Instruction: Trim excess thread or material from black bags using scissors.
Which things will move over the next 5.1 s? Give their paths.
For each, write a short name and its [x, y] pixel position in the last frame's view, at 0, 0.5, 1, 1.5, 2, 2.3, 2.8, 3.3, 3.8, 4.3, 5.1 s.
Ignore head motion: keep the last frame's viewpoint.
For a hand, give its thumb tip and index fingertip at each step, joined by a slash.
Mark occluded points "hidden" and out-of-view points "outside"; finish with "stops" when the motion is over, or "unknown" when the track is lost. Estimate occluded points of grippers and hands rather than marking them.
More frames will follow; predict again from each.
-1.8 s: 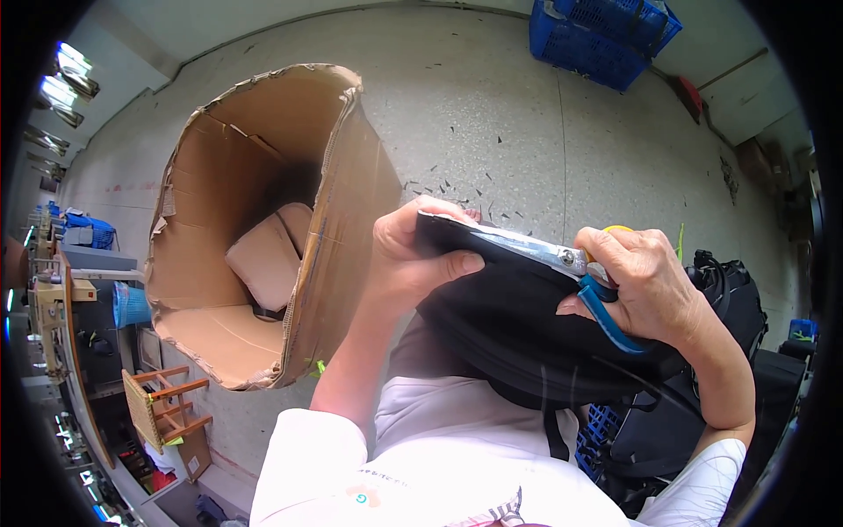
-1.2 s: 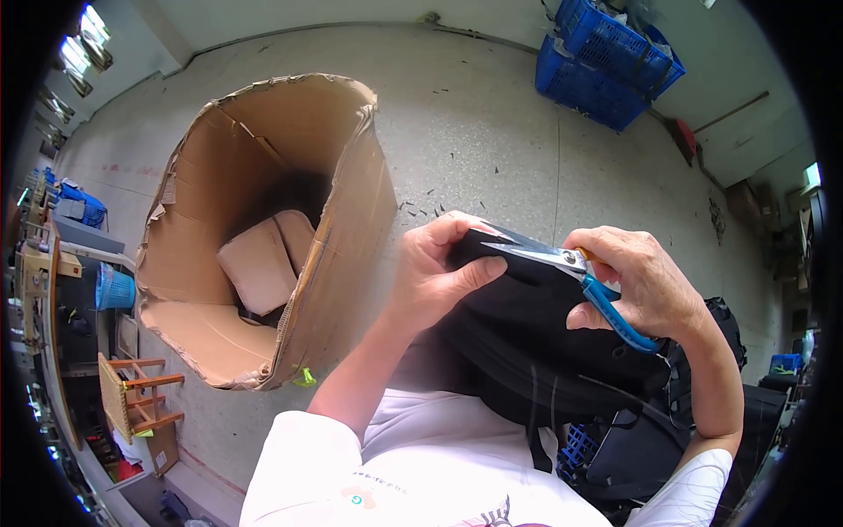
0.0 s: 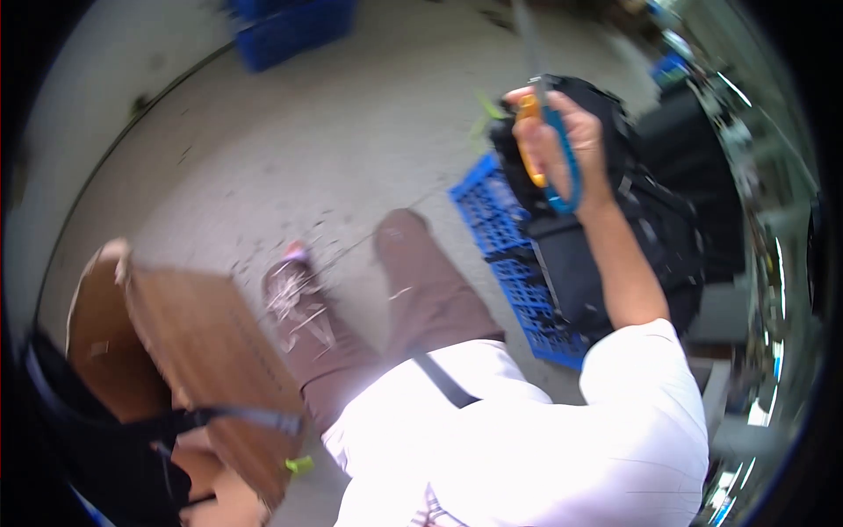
scissors with blue and yellow handles: [543, 105] [655, 243] [622, 188] [588, 75] [275, 217] [416, 231] [443, 209] [436, 207] [438, 212] [452, 209] [437, 224]
black backpack panel: [99, 441] hidden hidden hidden hidden hidden hidden hidden hidden [161, 403] [161, 403]
black backpack panel: [599, 125] [599, 125] [592, 150] [523, 178] [264, 338] [312, 324] [335, 326] [349, 332] [358, 338] [358, 341] [350, 330]
left hand: [126, 431]/[112, 415] [139, 348]/[122, 349] [181, 319]/[164, 304] [233, 198]/[215, 152] [210, 340]/[176, 243] [240, 321]/[229, 294] [253, 339]/[234, 284] [269, 347]/[243, 311] [275, 349]/[246, 328] [287, 354]/[271, 319] [214, 350]/[192, 325]
right hand: [532, 120]/[521, 100] [645, 234]/[650, 235] [613, 191]/[619, 197] [596, 146]/[576, 101] [316, 244]/[290, 216] [399, 253]/[389, 206] [445, 277]/[430, 193] [443, 259]/[427, 190] [449, 259]/[435, 192] [470, 258]/[455, 193] [439, 276]/[410, 222]

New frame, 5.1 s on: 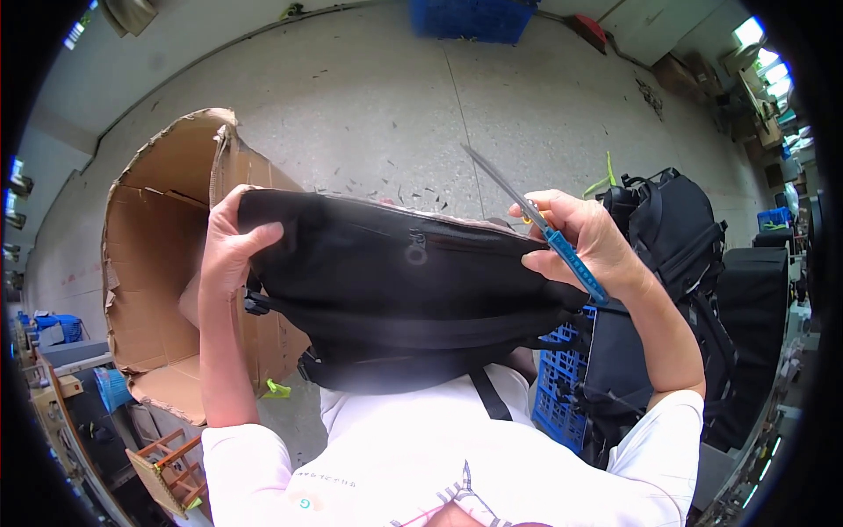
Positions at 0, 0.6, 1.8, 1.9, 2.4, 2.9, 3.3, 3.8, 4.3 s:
scissors with blue and yellow handles: [544, 227] [569, 241] [518, 242] [519, 241] [497, 239] [474, 233] [450, 228] [431, 233] [416, 228]
black backpack panel: [408, 290] [412, 297] [391, 298] [390, 298] [381, 299] [369, 302] [362, 302] [351, 305] [347, 303]
left hand: [284, 236]/[274, 205] [273, 237]/[255, 211] [269, 255]/[247, 233] [268, 257]/[246, 235] [267, 262]/[243, 241] [267, 267]/[240, 243] [266, 271]/[245, 246] [270, 276]/[249, 249] [277, 274]/[254, 243]
right hand: [527, 270]/[520, 216] [561, 294]/[569, 227] [512, 291]/[523, 235] [514, 290]/[528, 239] [492, 292]/[501, 232] [471, 286]/[483, 227] [450, 278]/[463, 217] [431, 285]/[440, 221] [417, 289]/[428, 225]

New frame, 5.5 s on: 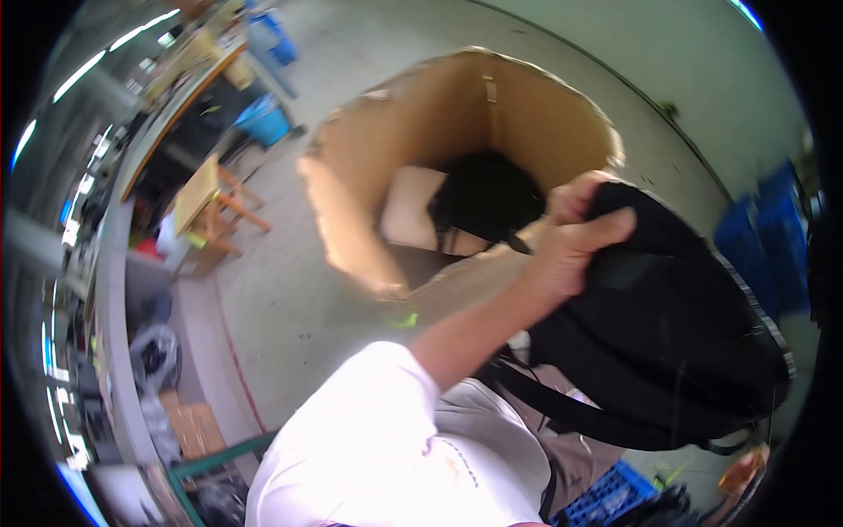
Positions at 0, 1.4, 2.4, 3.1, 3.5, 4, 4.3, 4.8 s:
scissors with blue and yellow handles: [744, 477] [655, 462] [646, 502] [664, 473] [656, 476] [654, 468] [662, 468] [655, 465]
black backpack panel: [652, 329] [613, 393] [595, 413] [608, 416] [592, 409] [588, 404] [595, 403] [587, 404]
left hand: [632, 227]/[626, 202] [655, 302]/[653, 287] [626, 283]/[622, 262] [628, 308]/[626, 280] [601, 301]/[595, 280] [592, 300]/[586, 279] [593, 304]/[587, 281] [582, 302]/[574, 282]
right hand: [767, 417]/[759, 397] [650, 460]/[686, 445] [616, 522]/[647, 493] [629, 508]/[669, 464] [629, 498]/[658, 481] [622, 495]/[657, 476] [628, 496]/[668, 467] [627, 488]/[658, 472]

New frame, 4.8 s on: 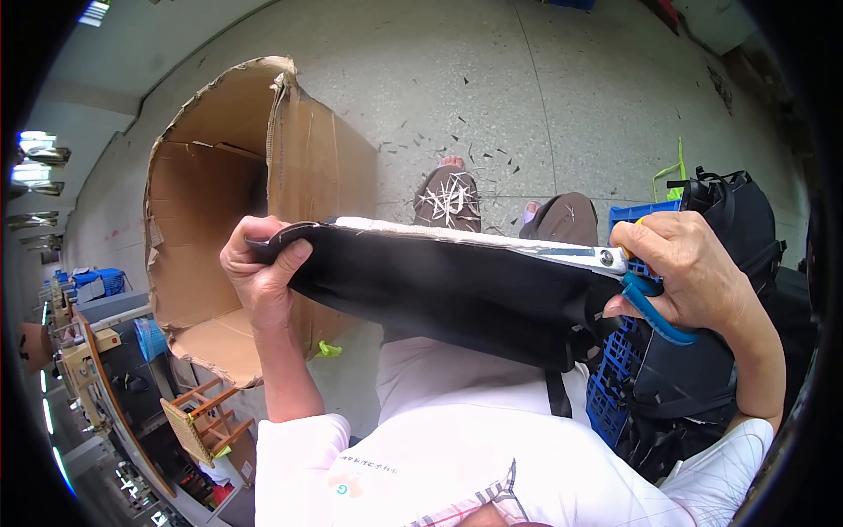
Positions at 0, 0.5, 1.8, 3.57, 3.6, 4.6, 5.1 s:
scissors with blue and yellow handles: [614, 261] [593, 257] [553, 235] [511, 216] [506, 215] [472, 210] [473, 204]
black backpack panel: [445, 292] [440, 295] [431, 292] [415, 281] stops
left hand: [310, 243]/[282, 242] [312, 245]/[286, 244] [327, 252]/[295, 243] [338, 252]/[321, 226] [339, 253]/[322, 227] [348, 261]/[328, 231] [352, 255]/[324, 222]
right hand: [602, 321]/[630, 261] [586, 312]/[613, 250] [552, 306]/[560, 217] [514, 263]/[509, 200] [508, 262]/[504, 197] [482, 259]/[470, 195] [476, 265]/[474, 186]

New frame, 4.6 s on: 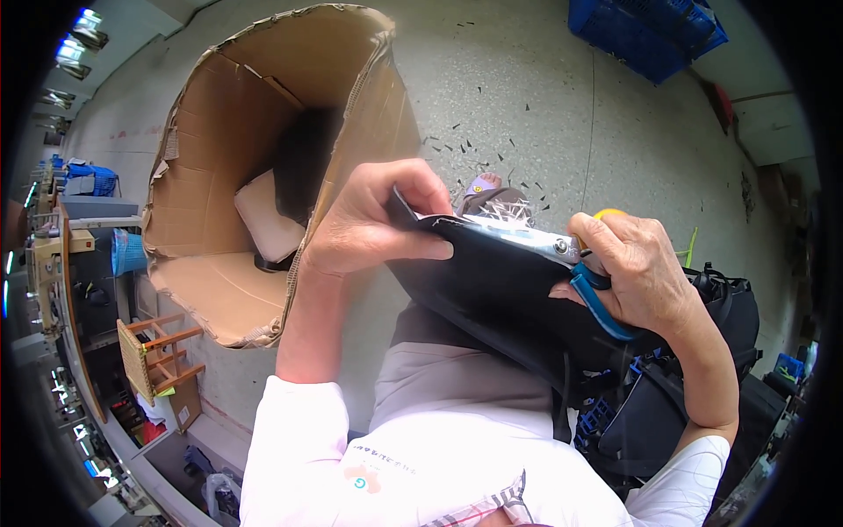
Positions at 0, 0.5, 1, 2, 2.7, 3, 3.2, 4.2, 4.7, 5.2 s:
scissors with blue and yellow handles: [569, 250] [578, 247] [580, 245] [580, 208] [615, 218] [649, 217] [668, 231] [670, 225] [697, 230] [713, 252]
black backpack panel: [507, 300] [507, 299] [503, 294] [524, 299] [537, 284] [566, 284] [570, 291] [591, 293] [586, 251] [594, 261]
left hand: [445, 259]/[440, 221] [453, 254]/[433, 208] [454, 253]/[445, 204] [492, 229]/[483, 194] [494, 217]/[478, 184] [535, 225]/[521, 197] [549, 233]/[537, 208] [588, 244]/[577, 221] [488, 214]/[492, 183] [488, 207]/[495, 191]
right hand: [558, 296]/[575, 237] [561, 302]/[583, 232] [561, 288]/[584, 244] [564, 265]/[585, 194] [590, 270]/[623, 217] [627, 270]/[659, 206] [652, 276]/[682, 219] [634, 256]/[652, 190] [660, 247]/[673, 200] [682, 303]/[707, 231]

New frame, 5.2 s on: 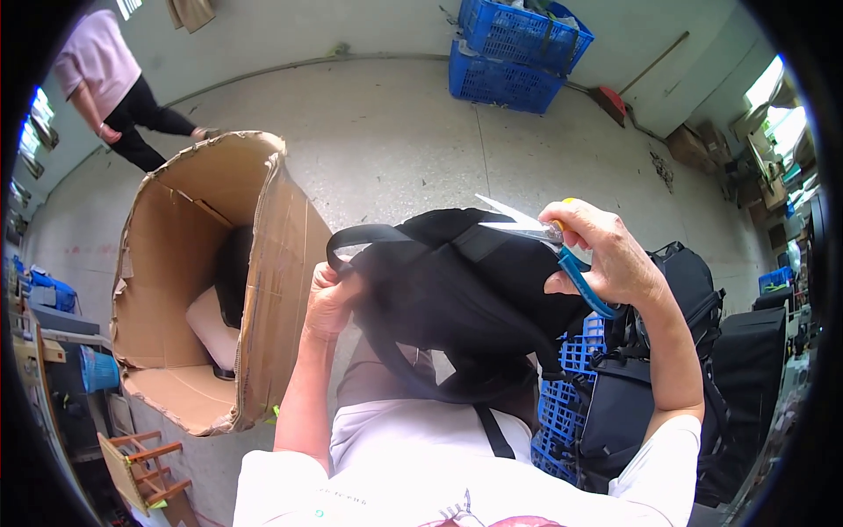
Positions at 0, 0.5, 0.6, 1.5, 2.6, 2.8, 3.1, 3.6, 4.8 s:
scissors with blue and yellow handles: [555, 236] [557, 244] [559, 239] [592, 181] [687, 419] [681, 386] [674, 358] [767, 331] [556, 265]
black backpack panel: [464, 292] [460, 287] [460, 285] [496, 252] hidden hidden hidden hidden hidden
black backpack panel: [688, 290] [688, 290] [688, 290] [688, 290] [688, 290] [688, 290] [685, 306] [714, 320] [432, 299]
left hand: [359, 278]/[363, 265] [361, 275]/[366, 259] [364, 270]/[369, 255] [435, 282]/[432, 245] [241, 230]/[214, 223] [323, 232]/[300, 207] [335, 252]/[306, 229] [457, 220]/[459, 181] [316, 327]/[323, 292]
right hand: [540, 291]/[545, 223] [538, 280]/[550, 234] [539, 275]/[552, 230] [572, 187]/[577, 175] [686, 398]/[692, 401] [683, 373]/[683, 379] [671, 351]/[671, 360] [756, 301]/[755, 285] [529, 283]/[533, 258]

